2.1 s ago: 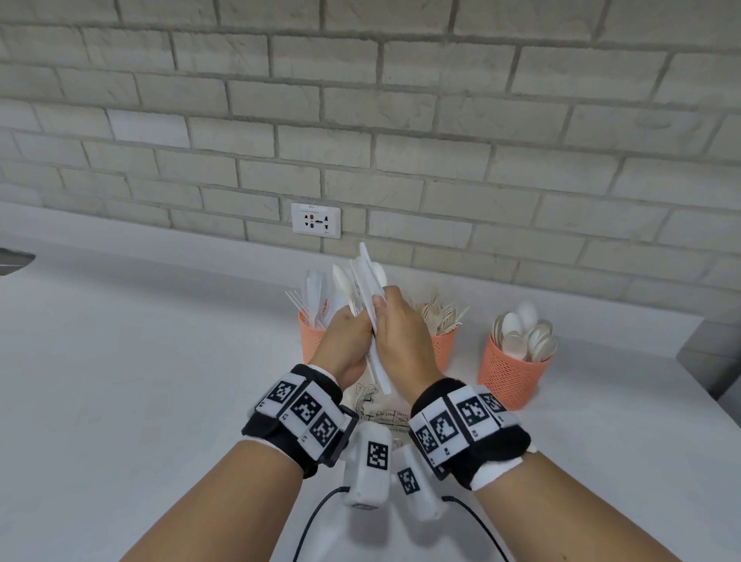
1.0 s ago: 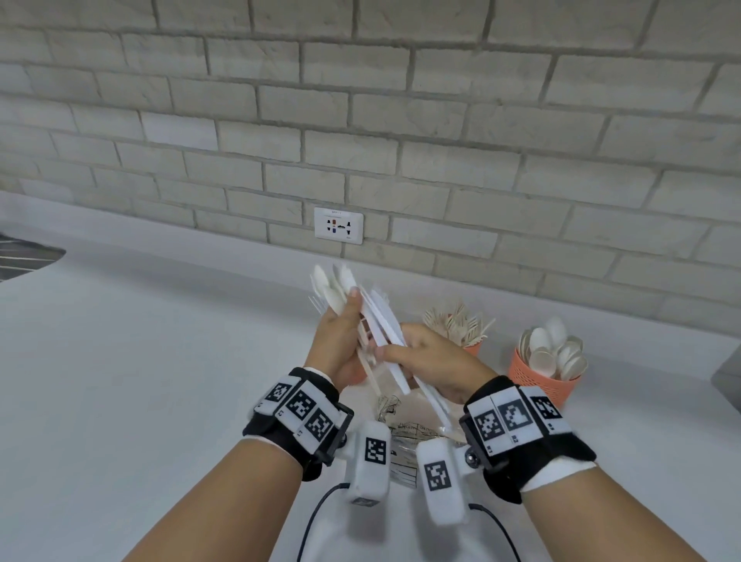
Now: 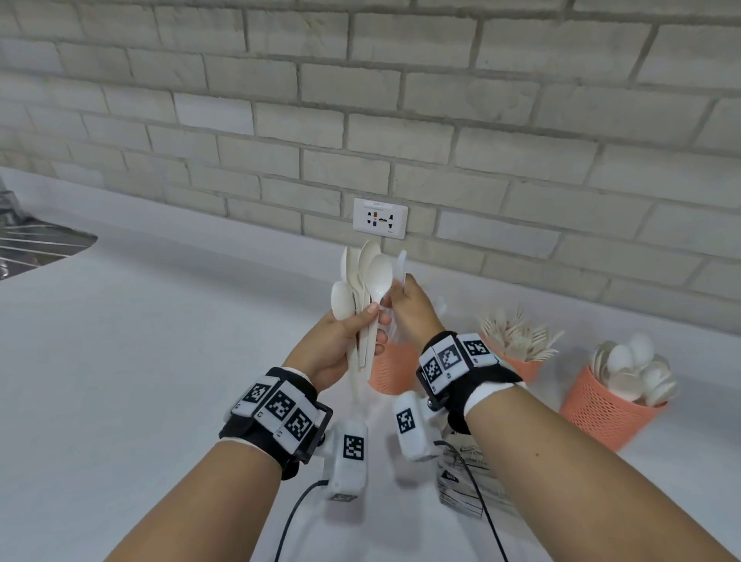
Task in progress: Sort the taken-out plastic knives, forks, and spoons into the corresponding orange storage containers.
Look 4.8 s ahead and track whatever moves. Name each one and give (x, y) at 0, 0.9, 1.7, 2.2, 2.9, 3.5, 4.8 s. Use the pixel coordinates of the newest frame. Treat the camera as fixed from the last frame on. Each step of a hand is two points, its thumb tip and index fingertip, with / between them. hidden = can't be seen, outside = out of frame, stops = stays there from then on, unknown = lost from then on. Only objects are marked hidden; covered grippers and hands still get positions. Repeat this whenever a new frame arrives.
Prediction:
bunch of cream plastic spoons: (362, 301) (357, 312) (459, 324) (501, 323) (505, 323) (683, 328) (689, 344)
cream plastic fork: hidden hidden (499, 325) (595, 283) hidden hidden hidden
left hand: (378, 305)/(387, 316) (366, 319)/(387, 308) (470, 331)/(502, 339) (514, 330)/(528, 320) (521, 328)/(534, 328) (684, 361)/(692, 347) (665, 400)/(615, 336)
right hand: (391, 277)/(385, 283) (403, 279)/(394, 275) (492, 291)/(489, 304) (641, 257)/(630, 245) (545, 276)/(525, 270) (661, 315)/(671, 292) (670, 331)/(680, 313)

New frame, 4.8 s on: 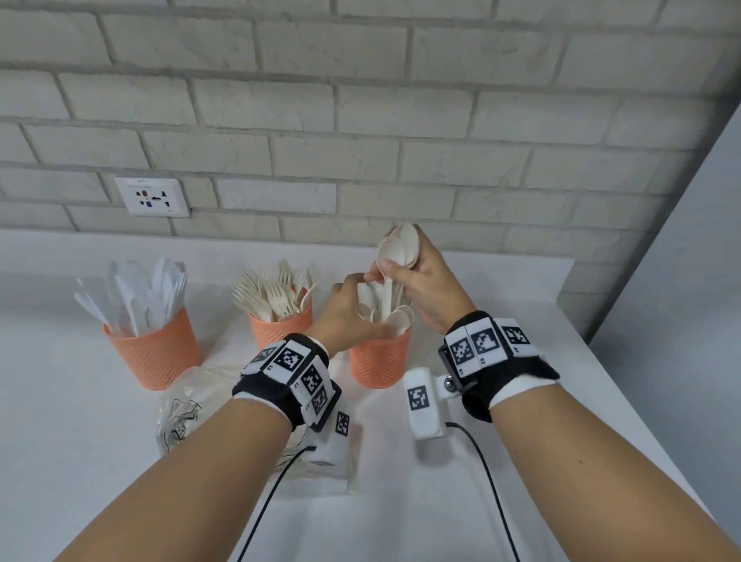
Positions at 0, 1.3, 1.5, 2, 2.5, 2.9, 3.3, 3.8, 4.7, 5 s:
bunch of cream plastic spoons: (394, 272) (373, 304) hidden hidden hidden hidden hidden hidden hidden hidden
clear printed plastic bag: (220, 417) (220, 417) (220, 417) (218, 459) (264, 435) (278, 415) (287, 396) (293, 400) stops
bunch of white plastic knives: hidden hidden hidden hidden hidden (261, 422) (256, 371) (239, 356) (168, 315) (139, 324)
single cream plastic spoon: hidden hidden hidden hidden hidden (280, 416) (280, 374) (269, 342) (142, 322) (111, 315)
left hand: (398, 329)/(368, 278) (396, 341)/(355, 269) (375, 309)/(342, 252) (217, 406)/(208, 424) (206, 435)/(246, 377) (189, 435)/(226, 379) (180, 415)/(208, 385) (201, 374)/(212, 346) (172, 375)/(178, 333) (130, 333)/(155, 327)
right hand: (378, 264)/(382, 245) (381, 271)/(369, 258) (369, 284)/(373, 260) (254, 404)/(237, 415) (272, 487)/(282, 479) (257, 452)/(267, 443) (235, 390)/(227, 415) (229, 331)/(198, 349) (157, 328)/(160, 344) (146, 320)/(124, 332)

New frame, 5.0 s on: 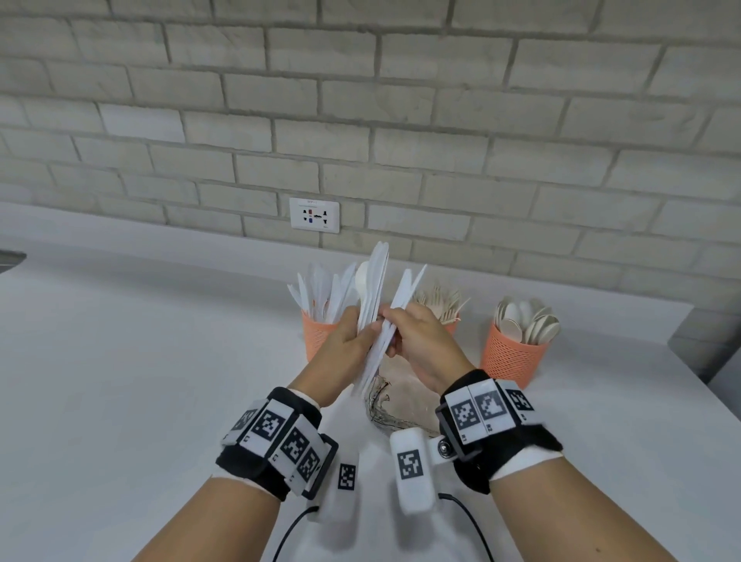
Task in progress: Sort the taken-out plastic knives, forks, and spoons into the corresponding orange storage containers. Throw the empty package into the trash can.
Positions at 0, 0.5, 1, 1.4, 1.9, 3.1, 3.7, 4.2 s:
clear printed plastic bag: (399, 401) (399, 401) (399, 401) (399, 401) (399, 401) (399, 401) (399, 401) (406, 420)
bunch of white plastic knives: (380, 311) (377, 300) (374, 295) (355, 254) (317, 294) hidden hidden hidden
single cream plastic spoon: (362, 301) (352, 299) (296, 297) (271, 293) (287, 295) (560, 294) hidden hidden
left hand: (380, 316)/(387, 315) (368, 319)/(364, 313) (308, 298)/(318, 304) (280, 289)/(289, 295) (296, 291)/(304, 296) (555, 350)/(490, 294) (526, 340)/(496, 296) (437, 467)/(420, 382)
right hand: (382, 309)/(371, 315) (347, 297)/(355, 305) (372, 273)/(366, 270) (349, 247)/(345, 235) (326, 273)/(318, 269) (575, 272)/(567, 255) (525, 302)/(531, 276) (479, 468)/(453, 373)

